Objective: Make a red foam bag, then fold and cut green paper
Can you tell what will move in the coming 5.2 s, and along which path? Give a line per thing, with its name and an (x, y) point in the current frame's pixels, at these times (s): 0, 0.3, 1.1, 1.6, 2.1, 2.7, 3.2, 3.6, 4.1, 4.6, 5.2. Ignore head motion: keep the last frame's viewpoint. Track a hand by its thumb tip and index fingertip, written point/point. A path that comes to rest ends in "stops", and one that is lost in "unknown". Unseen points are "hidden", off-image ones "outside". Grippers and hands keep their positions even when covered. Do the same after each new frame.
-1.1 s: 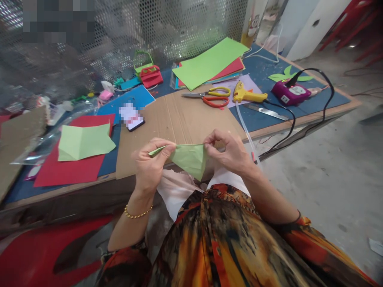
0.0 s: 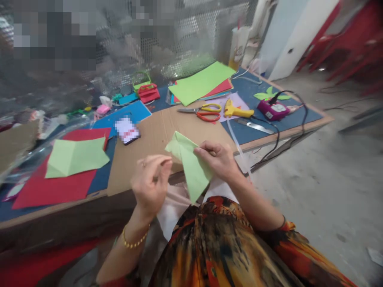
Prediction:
folded light green paper: (190, 163) (186, 138) (176, 147) (170, 154) (167, 149) (168, 151) (167, 154) (171, 156) stops
small metal knife: (256, 126) (256, 126) (251, 126) (247, 128) (250, 135) (233, 148) (207, 158) (214, 160) (212, 163) (209, 161) (209, 167)
left hand: (164, 161)/(168, 161) (194, 166)/(197, 147) (159, 154)/(172, 152) (156, 153)/(166, 154) (187, 167)/(185, 148) (185, 173)/(185, 152) (183, 178)/(186, 157) (178, 169)/(186, 161) (176, 168)/(187, 156) (175, 167)/(188, 154) (176, 167)/(190, 159)
right hand: (192, 150)/(198, 160) (191, 138)/(194, 147) (260, 128)/(255, 135) (253, 132)/(254, 134) (253, 141)/(256, 143) (244, 153)/(238, 155) (219, 159)/(212, 160) (224, 159)/(217, 162) (223, 160)/(216, 162) (216, 158)/(211, 162) (217, 162)/(212, 168)

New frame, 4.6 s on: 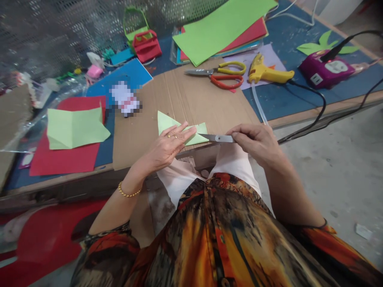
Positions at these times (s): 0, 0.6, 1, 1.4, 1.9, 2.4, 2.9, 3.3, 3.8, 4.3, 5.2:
folded light green paper: (178, 130) (179, 131) (179, 133) (177, 134) (176, 136) (169, 132) (166, 131) (164, 129) (164, 133) (165, 136) (154, 111)
light green paper offcut: hidden hidden hidden hidden hidden (195, 136) (195, 136) (195, 136) (195, 136) (185, 130) (170, 111)
small metal knife: (223, 139) (222, 145) (214, 146) (207, 147) (200, 151) (210, 147) (203, 151) (198, 162) (293, 102) (287, 98) (286, 101)
left hand: (183, 143)/(198, 129) (184, 144)/(200, 134) (184, 143)/(199, 127) (183, 141)/(198, 127) (184, 140)/(200, 127) (188, 132)/(197, 122) (186, 132)/(197, 120) (186, 132)/(197, 121) (180, 128)/(185, 123) (172, 131)/(167, 129) (150, 118)/(149, 111)
right hand: (232, 135)/(224, 139) (232, 140)/(225, 146) (223, 142)/(216, 149) (216, 144)/(210, 152) (209, 147)/(203, 154) (217, 142)/(213, 150) (210, 147)/(204, 152) (206, 156)/(203, 163) (300, 107)/(294, 106) (293, 102)/(292, 110) (292, 103)/(290, 111)

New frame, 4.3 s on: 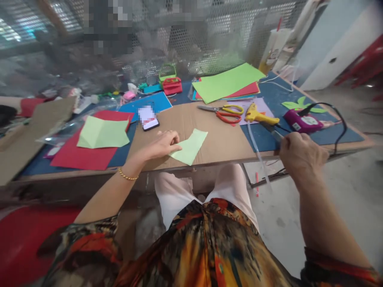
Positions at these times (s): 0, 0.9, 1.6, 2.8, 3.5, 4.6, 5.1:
folded light green paper: (176, 149) (169, 130) (169, 132) (174, 125) stops
light green paper offcut: (193, 147) (183, 132) (182, 128) (170, 132) (261, 140) (289, 119) (281, 127)
small metal knife: (277, 136) (277, 139) (270, 114) (299, 106) (329, 110) hidden (332, 111)
yellow glue gun: (259, 116) (259, 116) (260, 116) (288, 92) (318, 92) hidden (322, 91)
left hand: (180, 147)/(176, 145) (165, 134)/(165, 129) (172, 150)/(176, 144) (181, 120)/(177, 121) (267, 124)/(261, 128) (259, 123)/(277, 128) (270, 140)/(273, 127)
right hand: (282, 140)/(282, 146) (282, 141)/(282, 147) (270, 120)/(269, 116) (287, 114)/(289, 113) (313, 120)/(317, 122) unknown

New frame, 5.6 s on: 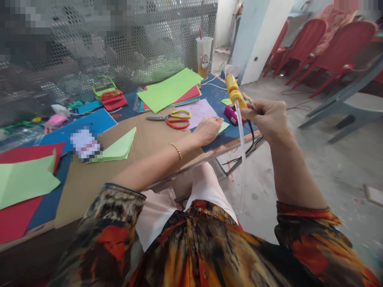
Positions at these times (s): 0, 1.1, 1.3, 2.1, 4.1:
folded light green paper: (120, 147) (120, 147) (120, 147) (133, 145) (139, 157)
light green paper offcut: (222, 127) (206, 137) stops
small metal knife: (251, 105) (215, 128) (222, 123) (159, 167) (126, 128)
yellow glue gun: (235, 93) (209, 123) (208, 127) stops
left hand: (220, 125)/(220, 127) (142, 141)/(150, 138) (110, 152)/(118, 144) (117, 155)/(128, 156) (114, 163)/(110, 147)
right hand: (237, 110)/(243, 117) (218, 130)/(219, 128) (220, 127)/(221, 124) (158, 176)/(165, 179) (150, 156)/(144, 138)

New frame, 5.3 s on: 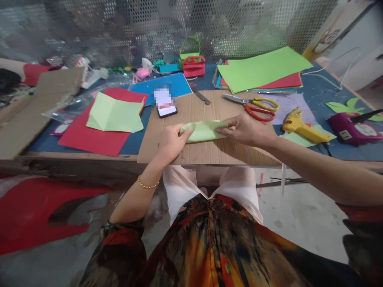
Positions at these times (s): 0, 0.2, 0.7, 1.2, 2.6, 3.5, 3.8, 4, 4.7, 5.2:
left hand: (190, 130)/(187, 137) (188, 128)/(187, 120) (187, 131)/(182, 115) (188, 131)/(185, 118) (181, 136)/(184, 134) (193, 135)/(195, 137) (194, 138)/(193, 136) (193, 137)/(192, 136) (204, 143)/(206, 136) (194, 158)/(181, 143)
right hand: (217, 130)/(222, 136) (216, 127)/(224, 132) (222, 129)/(222, 131) (222, 129)/(224, 134) (222, 128)/(224, 133) (206, 140)/(204, 141) (204, 157)/(202, 144) (221, 152)/(224, 147) (212, 160)/(209, 138) (210, 164)/(209, 141)

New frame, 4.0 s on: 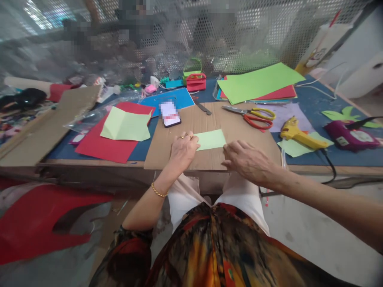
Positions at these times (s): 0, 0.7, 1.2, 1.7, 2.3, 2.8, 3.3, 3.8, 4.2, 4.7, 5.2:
left hand: (196, 145)/(195, 144) (206, 150)/(209, 144) (197, 165)/(185, 151) (223, 171)/(208, 146) (216, 165)/(209, 150) (214, 153)/(217, 153) (215, 150)/(217, 151) (202, 145)/(200, 131) (202, 148)/(201, 135) (196, 147)/(200, 143) (197, 150)/(202, 146)
right hand: (223, 159)/(226, 155) (214, 167)/(211, 146) (212, 170)/(211, 149) (220, 167)/(222, 150) (218, 157)/(221, 153) (221, 155)/(223, 155) (224, 147)/(225, 151) (216, 136)/(227, 140) (217, 138)/(224, 140) stops

